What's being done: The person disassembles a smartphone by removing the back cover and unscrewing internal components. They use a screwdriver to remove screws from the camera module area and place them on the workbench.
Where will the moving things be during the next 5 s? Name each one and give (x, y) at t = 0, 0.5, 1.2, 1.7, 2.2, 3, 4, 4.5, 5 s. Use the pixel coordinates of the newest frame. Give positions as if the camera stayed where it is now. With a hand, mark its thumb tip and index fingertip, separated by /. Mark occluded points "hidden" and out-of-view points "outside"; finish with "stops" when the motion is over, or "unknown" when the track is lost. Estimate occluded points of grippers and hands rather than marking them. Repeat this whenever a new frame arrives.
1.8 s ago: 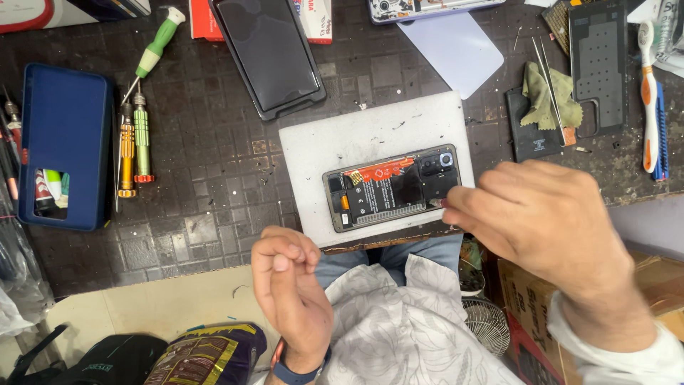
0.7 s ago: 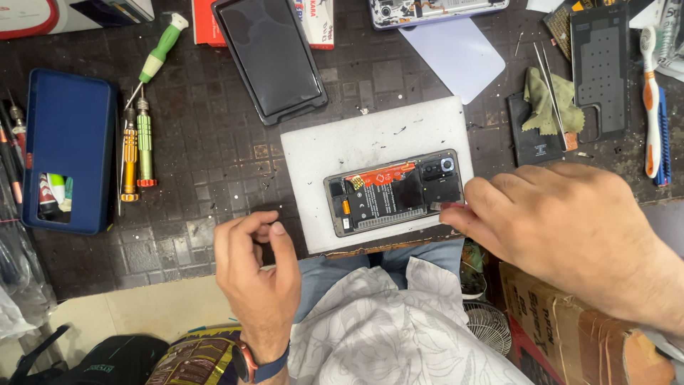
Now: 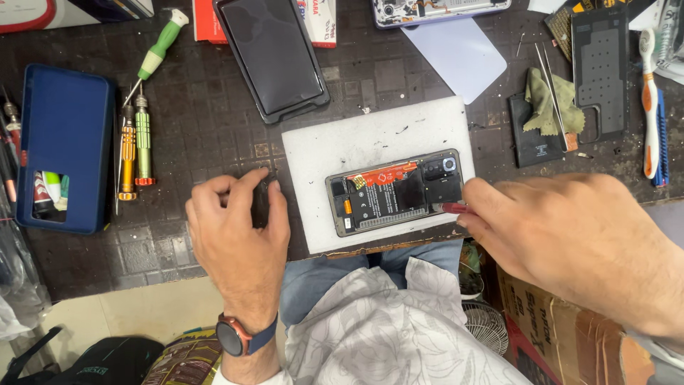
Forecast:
pink-red precision screwdriver: (455, 209) (464, 210) (502, 215) (542, 280) (530, 291) (528, 286) (551, 218) (521, 204) (497, 203)
left hand: (275, 188)/(263, 173) (278, 174)/(269, 167) (251, 189)/(266, 196) (382, 243)/(396, 265) (419, 269)/(427, 290) (424, 267)/(428, 279) (408, 244)/(418, 251) (398, 240)/(405, 248) (394, 242)/(402, 251)
right hand: (472, 229)/(502, 209) (469, 231)/(496, 204) (467, 211)/(524, 192) (490, 266)/(622, 256) (474, 282)/(607, 263) (471, 282)/(580, 254) (514, 210)/(626, 215) (488, 196)/(569, 192) (480, 205)/(498, 190)

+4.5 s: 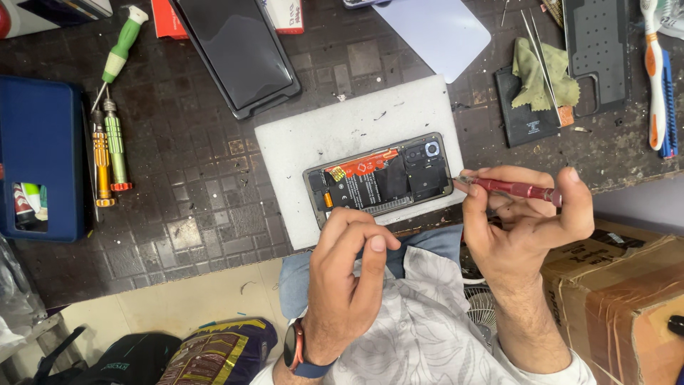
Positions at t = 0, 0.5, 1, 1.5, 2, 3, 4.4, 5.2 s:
pink-red precision screwdriver: (511, 188) (484, 189) (500, 173) (482, 176) (482, 186) (514, 186) (558, 217) (508, 295)
left hand: (378, 235)/(389, 243) (374, 238)/(386, 245) (366, 237)/(377, 244) (362, 235)/(373, 241) (355, 241)/(367, 248) (252, 188)/(241, 182) (250, 204)/(270, 208) (383, 256)/(399, 265)
right hand: (477, 181)/(559, 173) (468, 191)/(485, 174) (500, 184)/(534, 154) (493, 193)/(530, 171) (483, 205)/(543, 197) (482, 183)/(526, 176) (507, 218)/(647, 217) (442, 270)/(558, 273)

